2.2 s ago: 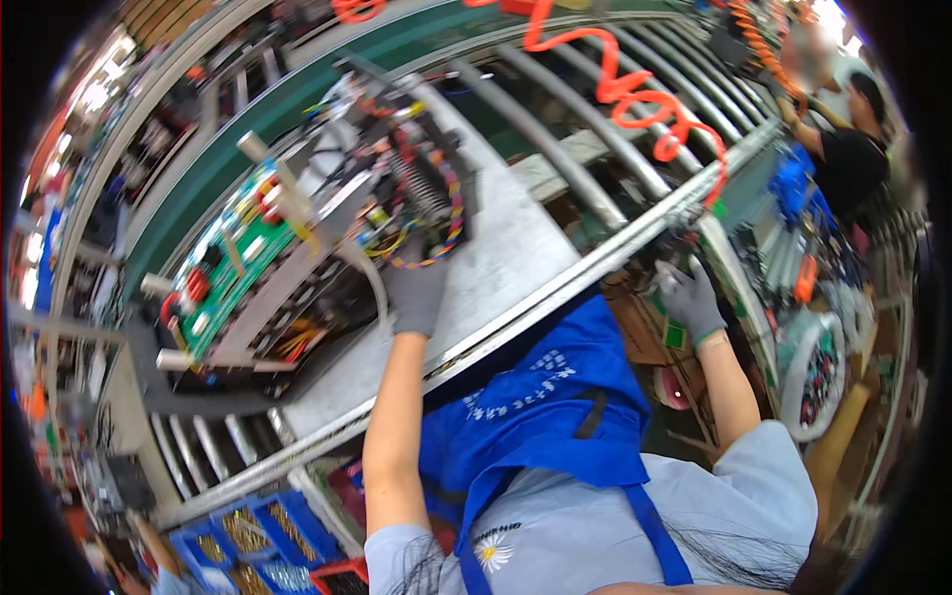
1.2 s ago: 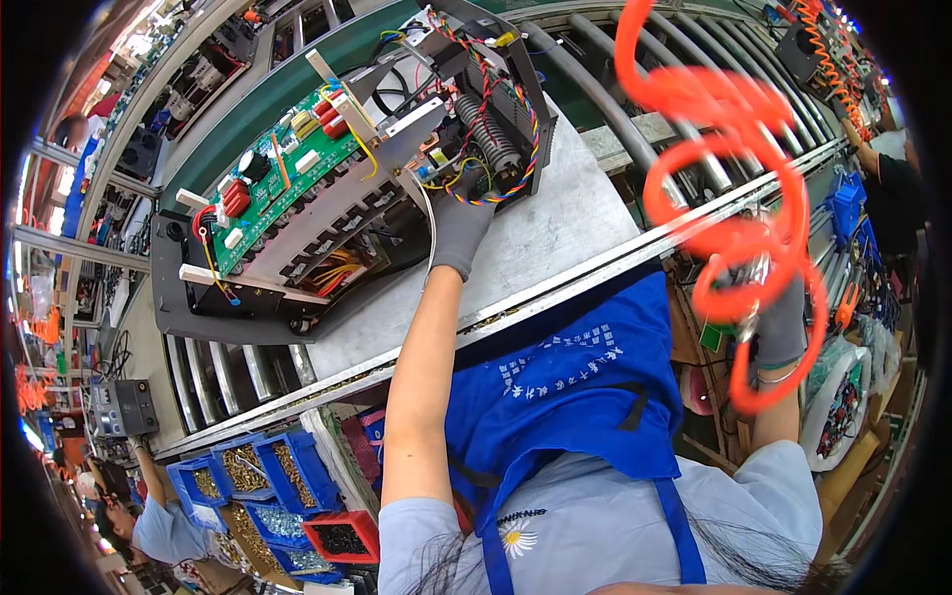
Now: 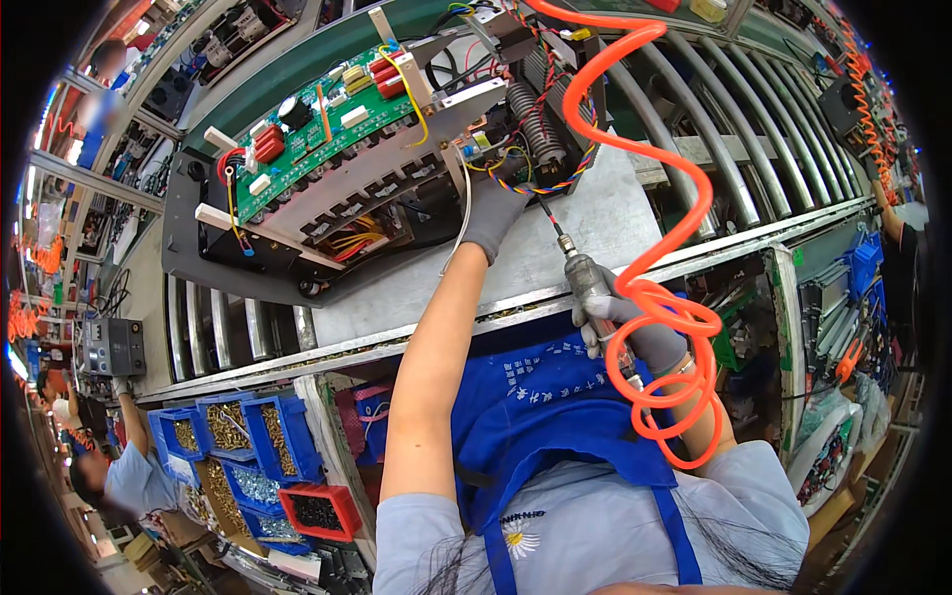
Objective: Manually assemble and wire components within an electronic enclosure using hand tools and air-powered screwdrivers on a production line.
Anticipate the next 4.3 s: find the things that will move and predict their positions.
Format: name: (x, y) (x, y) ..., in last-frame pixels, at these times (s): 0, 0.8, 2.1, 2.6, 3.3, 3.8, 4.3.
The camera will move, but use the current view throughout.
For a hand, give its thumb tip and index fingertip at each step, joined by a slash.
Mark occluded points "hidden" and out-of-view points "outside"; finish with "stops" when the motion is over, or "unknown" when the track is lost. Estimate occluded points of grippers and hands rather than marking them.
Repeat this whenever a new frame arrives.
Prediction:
pneumatic screwdriver with orange coiled hose: (593, 295) (602, 309) (609, 311) (591, 312) stops
right hand: (593, 303)/(581, 296) (633, 285)/(574, 272) (619, 290)/(573, 282) (587, 312)/(574, 279) (596, 303)/(569, 280) (587, 304)/(567, 288) (589, 307)/(570, 285)

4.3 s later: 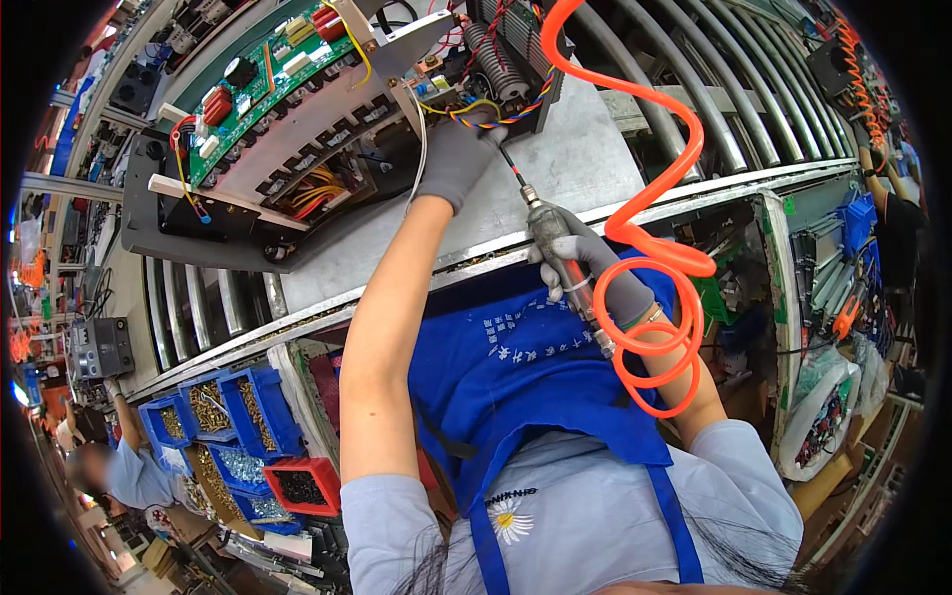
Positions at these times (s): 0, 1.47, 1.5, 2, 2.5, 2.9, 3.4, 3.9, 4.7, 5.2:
pneumatic screwdriver with orange coiled hose: (564, 260) (559, 254) (559, 255) (557, 251) (541, 267) (546, 264) (542, 259) (537, 260) (542, 260) (551, 259)
left hand: (505, 132)/(493, 116) (501, 139)/(481, 119) (502, 141)/(484, 119) (504, 138)/(478, 119) (535, 303)/(566, 299) (533, 303)/(574, 296) (535, 310)/(578, 302) (530, 309)/(568, 299) (544, 305)/(574, 296) (566, 306)/(578, 314)
right hand: (560, 249)/(540, 229) (546, 242)/(538, 244) (545, 241)/(539, 246) (543, 245)/(530, 221) (541, 248)/(515, 240) (579, 276)/(539, 235) (564, 263)/(528, 254) (577, 281)/(568, 253) (579, 284)/(569, 255) (554, 274)/(534, 279)

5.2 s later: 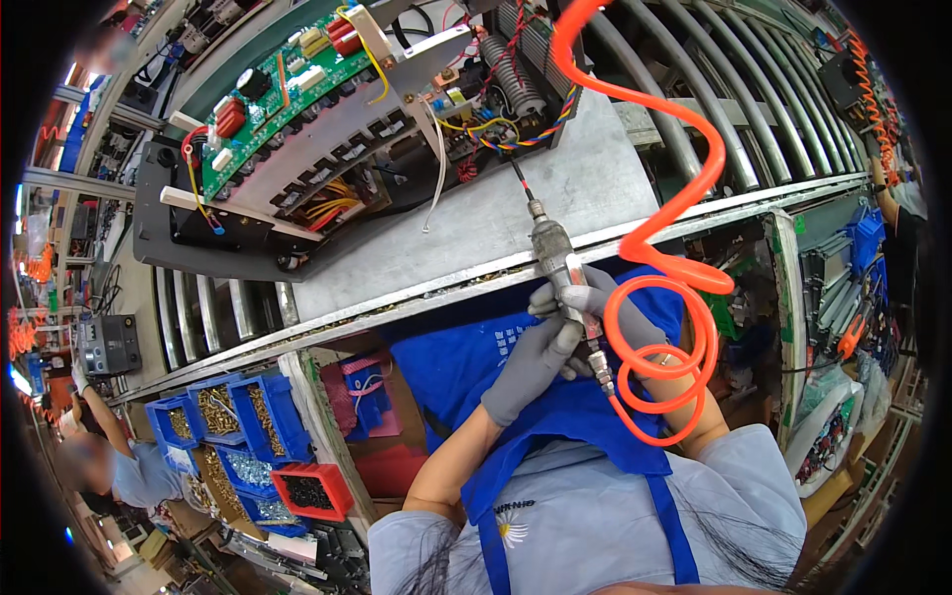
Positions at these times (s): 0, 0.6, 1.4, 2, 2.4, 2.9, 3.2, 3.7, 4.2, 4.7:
left hand: (579, 326)/(589, 333) (563, 312)/(589, 308) (517, 152)/(496, 138) (516, 145)/(494, 137) (519, 152)/(494, 134) (508, 150)/(493, 131) (504, 154)/(501, 131) (506, 154)/(501, 133) (502, 154)/(496, 134) (506, 162)/(502, 136)
right hand: (568, 294)/(548, 297) (578, 293)/(555, 259) (562, 272)/(554, 243) (564, 260)/(549, 236) (562, 261)/(550, 236) (571, 268)/(553, 267) (581, 264)/(551, 284) (577, 268)/(549, 269) (577, 261)/(548, 242) (576, 266)/(559, 263)

